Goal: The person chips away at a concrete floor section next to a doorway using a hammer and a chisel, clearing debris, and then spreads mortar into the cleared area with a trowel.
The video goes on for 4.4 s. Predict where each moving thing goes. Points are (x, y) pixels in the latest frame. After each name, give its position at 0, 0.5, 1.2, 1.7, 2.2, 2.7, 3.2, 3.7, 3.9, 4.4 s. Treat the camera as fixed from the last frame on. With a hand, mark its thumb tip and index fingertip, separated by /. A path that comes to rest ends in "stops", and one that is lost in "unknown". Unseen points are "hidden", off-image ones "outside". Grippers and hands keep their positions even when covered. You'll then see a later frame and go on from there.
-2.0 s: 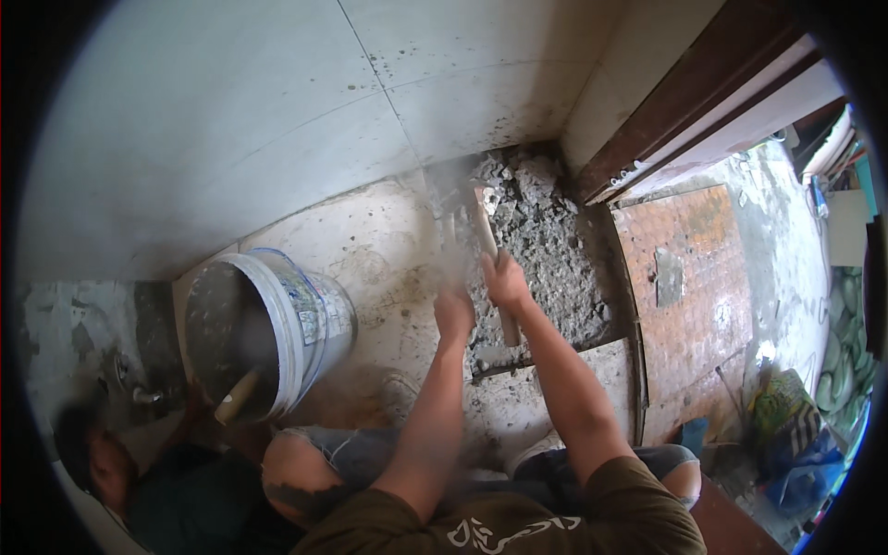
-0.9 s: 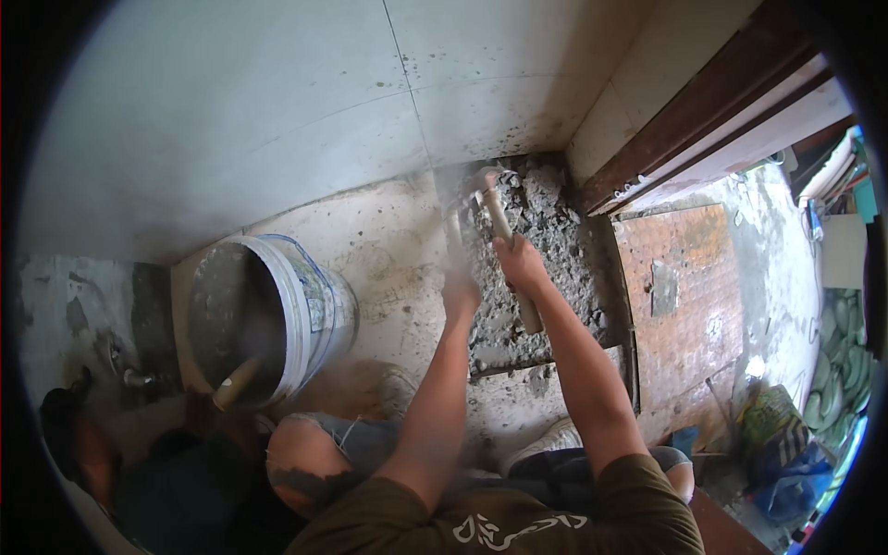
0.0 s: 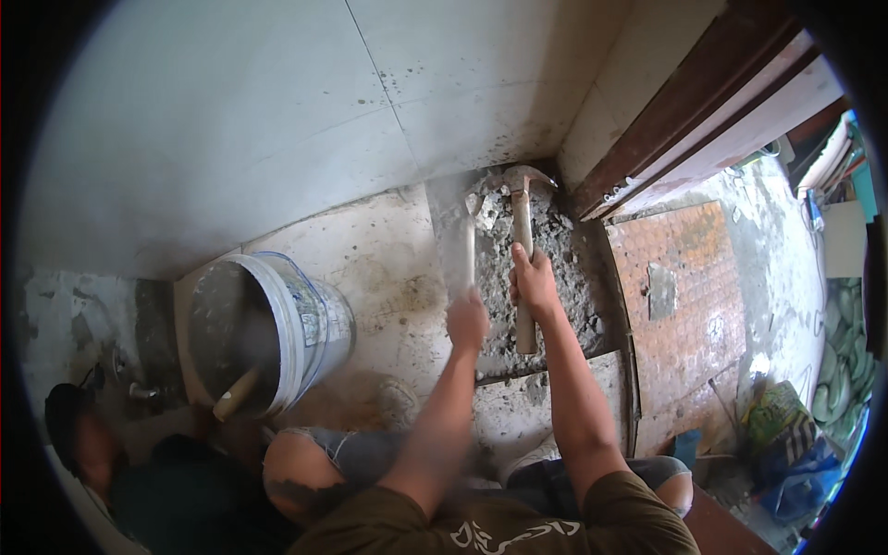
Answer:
claw hammer with wooden handle: (523, 246) (518, 250) (485, 256) (480, 260) (499, 256) (499, 273) (513, 259) (519, 254) (518, 260) (491, 262)
white-handled chisel tool: (468, 257) (450, 242) (444, 244) (442, 250) (434, 247) (426, 224) (437, 233) (437, 232) (442, 241) (434, 245)
left hand: (473, 287)/(463, 295) (455, 267)/(448, 275) (450, 268)/(444, 279) (447, 270)/(441, 279) (437, 270)/(429, 270) (426, 243)/(414, 251) (436, 259)/(423, 268) (442, 257)/(431, 268) (441, 264)/(431, 273) (436, 268)/(428, 281)
right hand: (515, 245)/(516, 262) (511, 249)/(513, 263) (478, 253)/(485, 265) (475, 255)/(485, 264) (490, 255)/(491, 269) (495, 268)/(492, 284) (505, 256)/(500, 272) (518, 252)/(511, 269) (514, 257)/(509, 275) (487, 260)/(485, 278)

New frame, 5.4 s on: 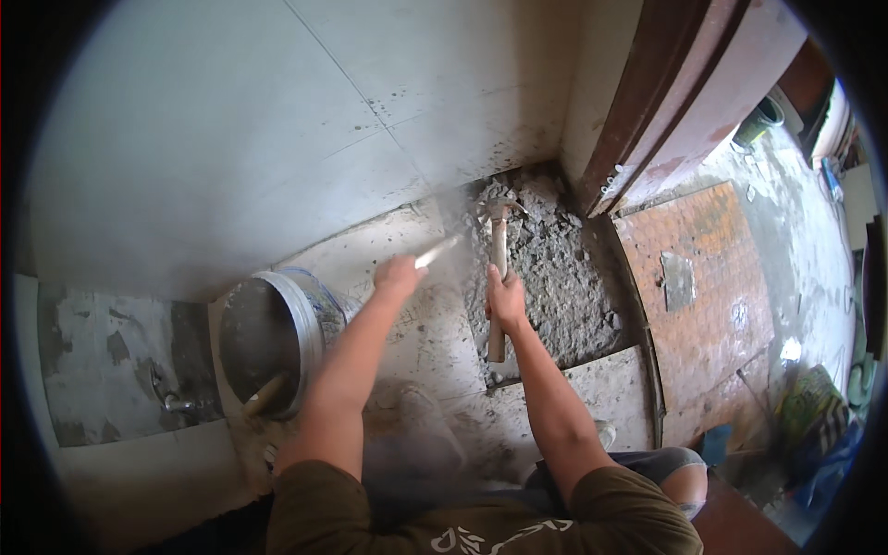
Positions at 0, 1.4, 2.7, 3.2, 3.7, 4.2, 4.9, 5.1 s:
claw hammer with wooden handle: (498, 269) (450, 297) (454, 299) (444, 293) (440, 287) (454, 272) (443, 286) (445, 292)
white-handled chisel tool: (434, 253) (416, 232) (427, 228) (417, 225) (416, 222) (415, 211) (420, 230) (423, 228)
left hand: (423, 270)/(409, 267) (404, 234)/(380, 228) (412, 233)/(387, 225) (403, 228)/(379, 222) (410, 224)/(384, 219) (402, 221)/(378, 216) (408, 235)/(382, 230) (409, 233)/(383, 228)
right hand: (490, 266)/(491, 280) (440, 294)/(434, 308) (442, 297)/(438, 312) (434, 290)/(431, 305) (431, 283)/(429, 296) (442, 271)/(438, 287) (437, 284)/(432, 297) (433, 285)/(428, 296)

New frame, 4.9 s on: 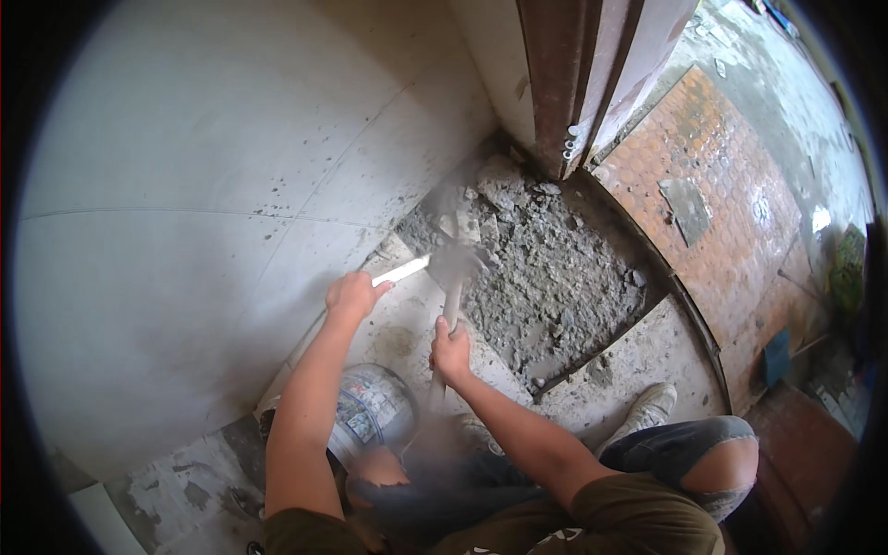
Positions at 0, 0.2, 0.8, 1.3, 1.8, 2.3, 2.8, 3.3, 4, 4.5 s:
claw hammer with wooden handle: (450, 316) (454, 321) (492, 285) (499, 304) (483, 328) (460, 331) (456, 331) (443, 334) (477, 331) (469, 335)
white-handled chisel tool: (400, 272) (402, 268) (397, 256) (414, 291) (418, 295) (417, 284) (418, 282) (410, 281) (418, 284) (414, 296)
left hand: (390, 285)/(364, 290) (390, 282)/(364, 287) (387, 274)/(367, 284) (408, 312)/(384, 317) (412, 312)/(387, 317) (407, 301)/(382, 305) (409, 300)/(384, 305) (406, 296)/(381, 298) (413, 301)/(386, 307) (415, 308)/(388, 315)
right hand: (442, 318)/(444, 331) (438, 322)/(439, 332) (481, 282)/(478, 294) (493, 304)/(490, 315) (473, 326)/(474, 341) (453, 330)/(451, 343) (448, 330)/(445, 342) (437, 323)/(434, 337) (472, 326)/(469, 340) (462, 329)/(460, 342)

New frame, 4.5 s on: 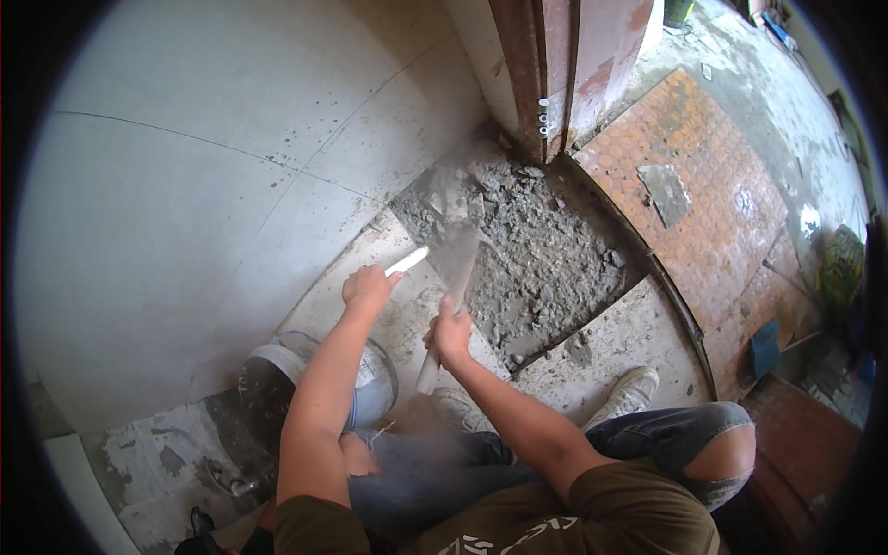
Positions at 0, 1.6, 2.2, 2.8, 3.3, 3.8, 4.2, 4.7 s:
claw hammer with wooden handle: (452, 302) (460, 319) (451, 315) (458, 319) (456, 318) (445, 318) (445, 314) (453, 314)
right hand: (446, 295)/(443, 310) (455, 312)/(451, 326) (450, 304)/(445, 317) (453, 308)/(448, 320) (452, 308)/(447, 323) (442, 307)/(436, 322) (443, 305)/(436, 321) (449, 304)/(440, 320)

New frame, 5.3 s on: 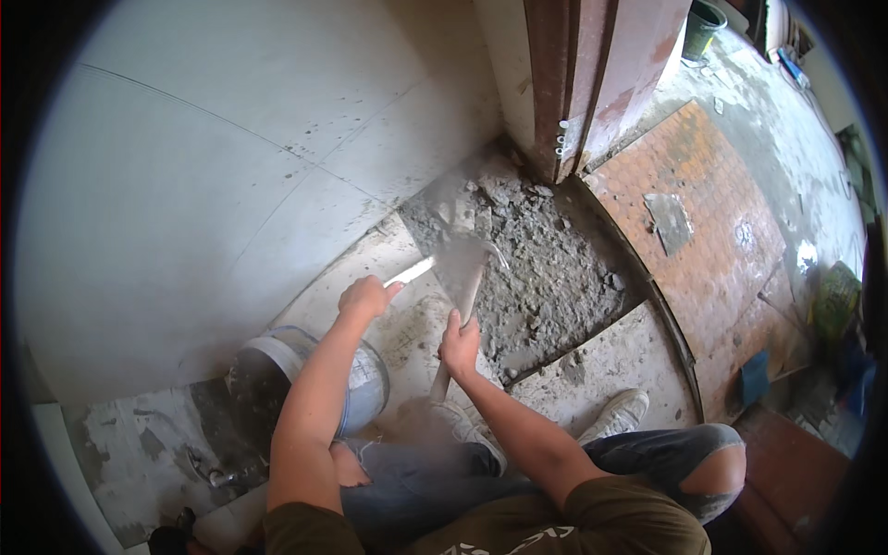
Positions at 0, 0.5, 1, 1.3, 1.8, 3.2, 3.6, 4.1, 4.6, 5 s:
claw hammer with wooden handle: (463, 311) (454, 307) (455, 313) (453, 312) (450, 316) (481, 296) (476, 296) (585, 310) (626, 315) (629, 318)
white-handled chisel tool: (409, 273) (398, 276) (404, 282) (401, 285) (401, 281) (406, 282) (371, 208) (403, 236) (430, 330) (419, 316)
left hand: (396, 288)/(370, 297) (394, 290)/(371, 297) (399, 298)/(378, 309) (398, 299)/(374, 309) (396, 296)/(375, 307) (397, 292)/(373, 301) (373, 226)/(360, 262) (387, 254)/(365, 280) (414, 338)/(398, 338) (403, 328)/(390, 328)
right hand: (447, 312)/(449, 327) (444, 306)/(448, 319) (450, 306)/(449, 320) (446, 306)/(446, 323) (443, 310)/(444, 326) (479, 285)/(474, 302) (466, 290)/(475, 302) (583, 320)/(595, 322) (622, 329)/(635, 331) (623, 330)/(634, 332)

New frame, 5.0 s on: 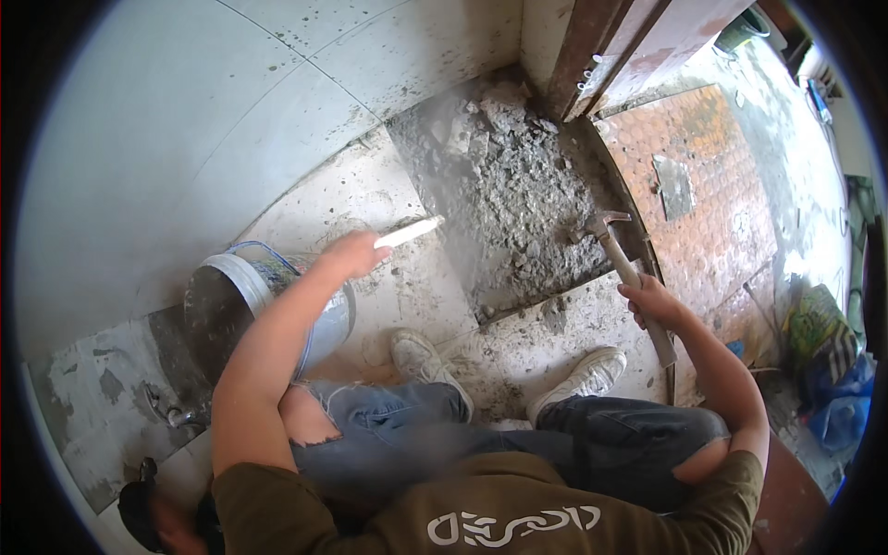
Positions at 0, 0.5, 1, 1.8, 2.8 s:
claw hammer with wooden handle: (629, 276) (632, 272) (652, 241) (665, 275) (654, 247)
white-handled chisel tool: (405, 234) (421, 164) (504, 277) (532, 277) (553, 276)
left hand: (386, 246)/(371, 244) (396, 192)/(387, 184) (483, 289)/(463, 296) (511, 290)/(494, 297) (540, 277)/(520, 304)
right hand: (621, 287)/(630, 292) (626, 286)/(634, 290) (646, 255)/(652, 260) (655, 274)/(658, 282) (642, 249)/(642, 259)

